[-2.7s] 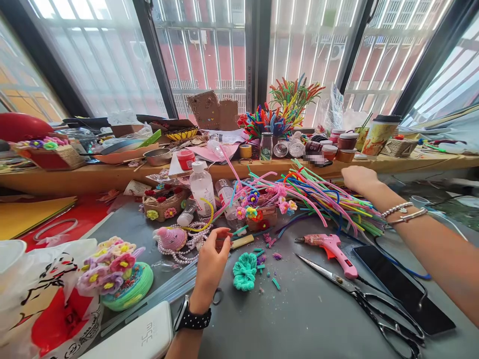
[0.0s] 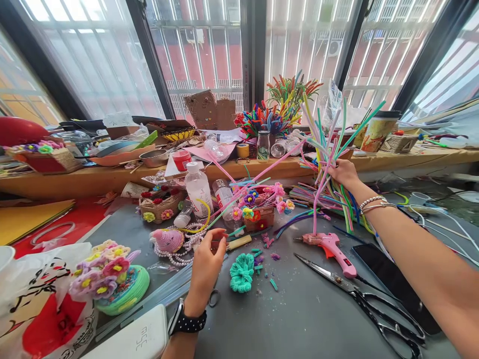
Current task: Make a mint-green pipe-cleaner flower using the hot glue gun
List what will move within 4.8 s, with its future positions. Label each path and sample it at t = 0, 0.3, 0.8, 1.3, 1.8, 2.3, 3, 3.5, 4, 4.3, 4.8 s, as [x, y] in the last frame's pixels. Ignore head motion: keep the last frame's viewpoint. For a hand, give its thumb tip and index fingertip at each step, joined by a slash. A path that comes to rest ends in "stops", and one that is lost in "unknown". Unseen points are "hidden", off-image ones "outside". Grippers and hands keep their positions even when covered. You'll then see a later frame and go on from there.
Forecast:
bunch of multicolored pipe cleaners: [329, 168] [327, 169] [320, 178] [316, 182] [324, 189] [326, 190] [322, 190] [320, 190] [320, 193] [324, 201] [324, 201]
mint-green pipe cleaner: hidden hidden hidden hidden [293, 168] [299, 165] [227, 187] [250, 161] [296, 219] [369, 311] [396, 289]
mint-green pipe cleaner: hidden hidden hidden hidden [225, 207] [231, 203] [192, 210] [182, 203] [189, 275] outside outside
left hand: [227, 237]/[225, 233] [227, 238]/[226, 233] [228, 238]/[227, 233] [229, 236]/[228, 231] [306, 157]/[294, 139] [319, 148]/[313, 158] [259, 171]/[255, 171] [242, 160]/[240, 159] unknown
right hand: [319, 164]/[326, 170] [317, 168]/[323, 173] [308, 176]/[313, 178] [304, 179]/[310, 183] [300, 189]/[303, 188] [300, 189]/[305, 188] [300, 190]/[303, 183] [297, 189]/[302, 184] [311, 198]/[315, 180] [325, 340]/[274, 274] [297, 252]/[288, 269]

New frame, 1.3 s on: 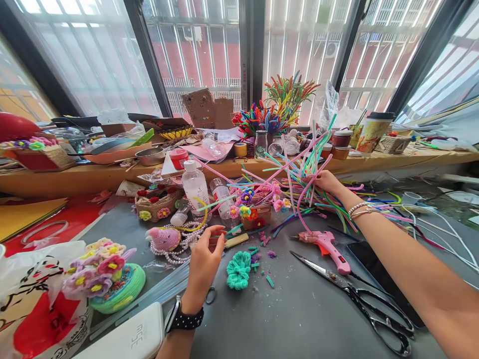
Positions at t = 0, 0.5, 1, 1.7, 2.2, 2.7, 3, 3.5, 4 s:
mint-green pipe-cleaner flower: [239, 269] [239, 269] [239, 269] [239, 269] [239, 269] [239, 269] [239, 269] [239, 269] [247, 276]
bunch of multicolored pipe cleaners: [313, 182] [320, 189] [322, 189] [318, 189] [317, 189] [316, 192] [320, 200] stops
mint-green pipe cleaner: hidden [290, 168] [296, 164] [224, 186] [247, 160] [291, 217] [366, 314] [390, 288] outside
mint-green pipe cleaner: hidden [222, 205] [228, 201] [189, 209] [179, 201] [185, 272] [192, 355] outside outside
left hand: [226, 235]/[225, 229] [303, 156]/[291, 138] [315, 148]/[309, 157] [256, 170]/[253, 170] [240, 159]/[237, 158] unknown
right hand: [301, 178]/[306, 183] [296, 188]/[300, 188] [297, 189]/[302, 188] [297, 189]/[300, 183] [294, 189]/[298, 183] [308, 197]/[311, 179] [319, 332]/[270, 271] [293, 250]/[284, 267] [277, 329]/[278, 323]

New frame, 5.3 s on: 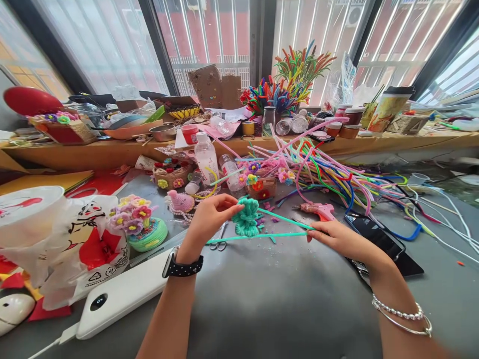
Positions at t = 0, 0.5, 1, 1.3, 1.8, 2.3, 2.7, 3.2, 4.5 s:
mint-green pipe-cleaner flower: [246, 216] [256, 225] [247, 229] [249, 228] [264, 209] [262, 212] [261, 213] [263, 207] [261, 218]
mint-green pipe cleaner: [281, 217] [277, 226] [257, 296] [272, 308] stops
mint-green pipe cleaner: [262, 236] [262, 244] [256, 281] [278, 274] stops
left hand: [245, 207]/[241, 209] [258, 213]/[253, 216] [252, 217]/[247, 221] [253, 217]/[249, 220] [254, 208]/[254, 207] [257, 210]/[256, 209] [256, 210]/[255, 207] [247, 199]/[252, 200] [262, 216]/[260, 212]
right hand: [307, 232]/[308, 244] [304, 234]/[304, 242] [314, 287]/[313, 292] [273, 230]/[274, 227] [271, 207]/[268, 209] [268, 210]/[265, 210] [268, 211]/[264, 208] [269, 207]/[270, 207] [265, 215]/[267, 207]

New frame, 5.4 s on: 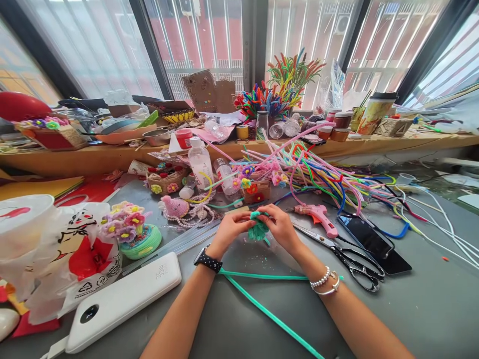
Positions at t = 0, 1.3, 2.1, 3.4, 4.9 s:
mint-green pipe-cleaner flower: [257, 226] [256, 224] [264, 218] [258, 209] [261, 218]
left hand: [258, 223]/[258, 215] [258, 221]/[257, 215] [255, 219]/[254, 205] [256, 218]/[244, 199] [255, 217]/[247, 202]
right hand: [258, 215]/[254, 214] [258, 217]/[255, 213] [277, 218]/[271, 214] [269, 213]/[268, 208] [278, 207]/[272, 203]

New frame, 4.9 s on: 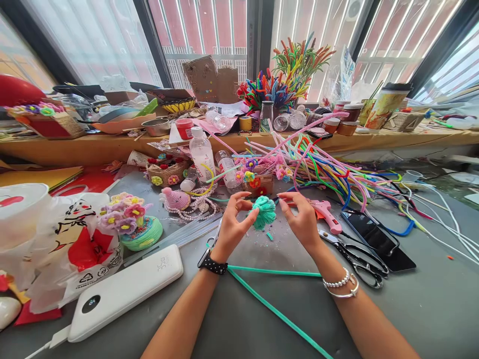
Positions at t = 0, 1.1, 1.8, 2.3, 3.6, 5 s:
mint-green pipe-cleaner flower: [264, 211] [269, 199] [260, 211] [261, 216] [264, 215] [234, 213]
mint-green pipe cleaner: [274, 310] [274, 310] [274, 310] [274, 310] [274, 310] [280, 279]
left hand: [258, 210]/[250, 195] [251, 201]/[248, 195] [259, 209]/[258, 202] [264, 216]/[265, 215] [258, 209]/[262, 206] [228, 201]/[239, 198]
right hand: [282, 201]/[276, 197] [277, 210]/[274, 208] [271, 208]/[265, 209] [269, 209]/[265, 212] [273, 207]/[271, 209] [261, 272]/[255, 272]

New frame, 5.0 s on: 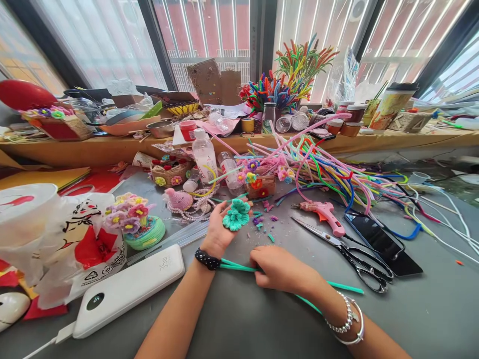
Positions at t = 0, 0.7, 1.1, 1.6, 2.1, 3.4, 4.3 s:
mint-green pipe-cleaner flower: [237, 214] [232, 224] [236, 223] [236, 223] [236, 223] hidden hidden
mint-green pipe cleaner: [281, 282] [312, 254] [280, 241] [293, 218] [342, 201] [272, 215] [267, 220]
mint-green pipe cleaner: [288, 274] [292, 234] [274, 247] [288, 226] [288, 244] [278, 241] [278, 241]
left hand: [230, 203]/[241, 199] [234, 196]/[236, 212] [245, 200]/[251, 207] [286, 234]/[291, 250] [281, 250]/[280, 259] [261, 215]/[259, 204] [259, 217]/[258, 216]
right hand: [263, 274]/[256, 274] [291, 239]/[291, 236] [282, 214]/[281, 217] [296, 200]/[296, 200] [363, 183]/[362, 185] [286, 216]/[281, 220] [271, 225]/[283, 239]

